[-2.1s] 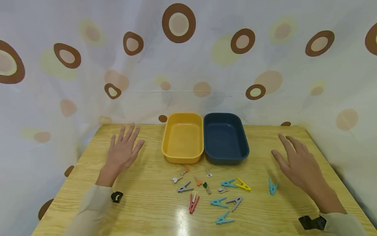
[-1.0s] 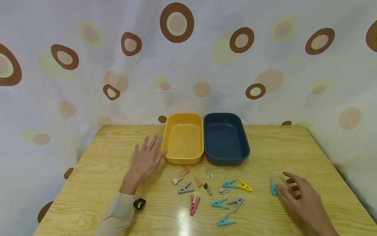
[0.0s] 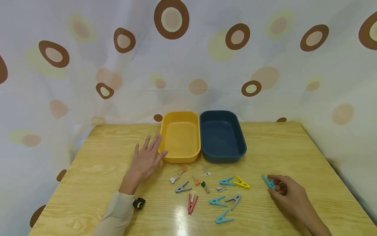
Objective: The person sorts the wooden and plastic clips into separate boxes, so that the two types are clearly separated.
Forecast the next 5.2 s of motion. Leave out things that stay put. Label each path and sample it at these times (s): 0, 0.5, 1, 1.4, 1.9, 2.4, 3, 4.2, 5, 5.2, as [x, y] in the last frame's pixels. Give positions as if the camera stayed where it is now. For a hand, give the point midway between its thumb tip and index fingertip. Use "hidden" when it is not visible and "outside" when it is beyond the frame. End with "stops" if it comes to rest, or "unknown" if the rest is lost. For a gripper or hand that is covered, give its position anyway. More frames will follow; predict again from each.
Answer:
light blue plastic clothespin: [269, 182] [267, 179] [264, 171] [259, 163] [249, 154] [237, 150] [222, 146] [186, 136] [175, 140] [174, 140]
right hand: [269, 181] [269, 178] [266, 169] [261, 163] [253, 155] [241, 151] [227, 147] [192, 137] [181, 139] [180, 140]

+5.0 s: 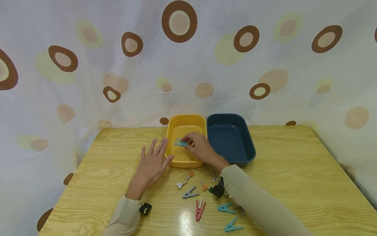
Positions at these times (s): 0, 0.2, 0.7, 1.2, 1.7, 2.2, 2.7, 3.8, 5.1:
light blue plastic clothespin: [181, 144] [180, 144] [181, 152] stops
right hand: [187, 143] [187, 144] [186, 145] [186, 143] [193, 144] [201, 147] [212, 153] [238, 171] [250, 185]

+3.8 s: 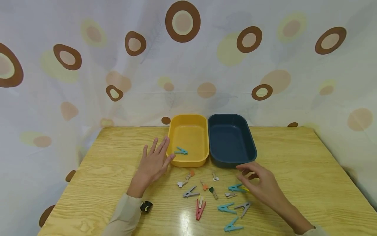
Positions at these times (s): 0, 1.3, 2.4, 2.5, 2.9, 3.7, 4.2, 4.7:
yellow plastic clothespin: [245, 189] [251, 189] [251, 185] [251, 184] [247, 181] [233, 171] [224, 165] [216, 160]
right hand: [239, 171] [251, 185] [253, 183] [253, 182] [247, 178] [236, 171] [228, 165] [221, 160]

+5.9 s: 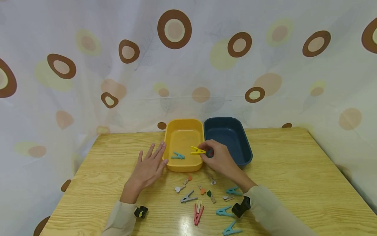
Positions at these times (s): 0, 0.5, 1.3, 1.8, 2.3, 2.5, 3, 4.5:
yellow plastic clothespin: [198, 151] [190, 147] [182, 143] [179, 142] [178, 149] stops
right hand: [203, 151] [196, 147] [187, 143] [184, 143] [184, 143] [184, 143] [184, 143] [202, 156]

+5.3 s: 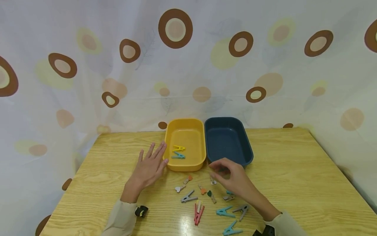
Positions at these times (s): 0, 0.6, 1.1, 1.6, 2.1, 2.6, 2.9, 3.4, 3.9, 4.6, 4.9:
light blue plastic clothespin: [229, 192] [229, 192] [229, 192] [229, 192] [229, 192] [234, 191] [232, 190] [228, 185] [221, 181] [206, 171] [200, 165]
right hand: [213, 170] [221, 176] [230, 181] [236, 186] [239, 188] [240, 188] [238, 186] [234, 183] [228, 179] [214, 170] [208, 164]

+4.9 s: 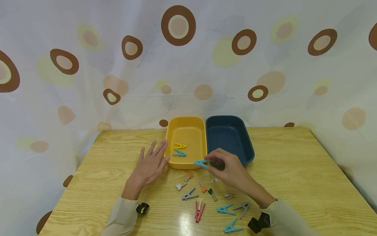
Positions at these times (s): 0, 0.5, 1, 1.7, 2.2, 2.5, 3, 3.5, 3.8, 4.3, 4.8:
light blue plastic clothespin: [201, 163] [193, 155] [189, 150] [191, 146] [192, 147] [194, 154] stops
right hand: [209, 163] [201, 155] [197, 149] [199, 146] [199, 146] [199, 145] [200, 146] [200, 149] [200, 151] [201, 157] [201, 166]

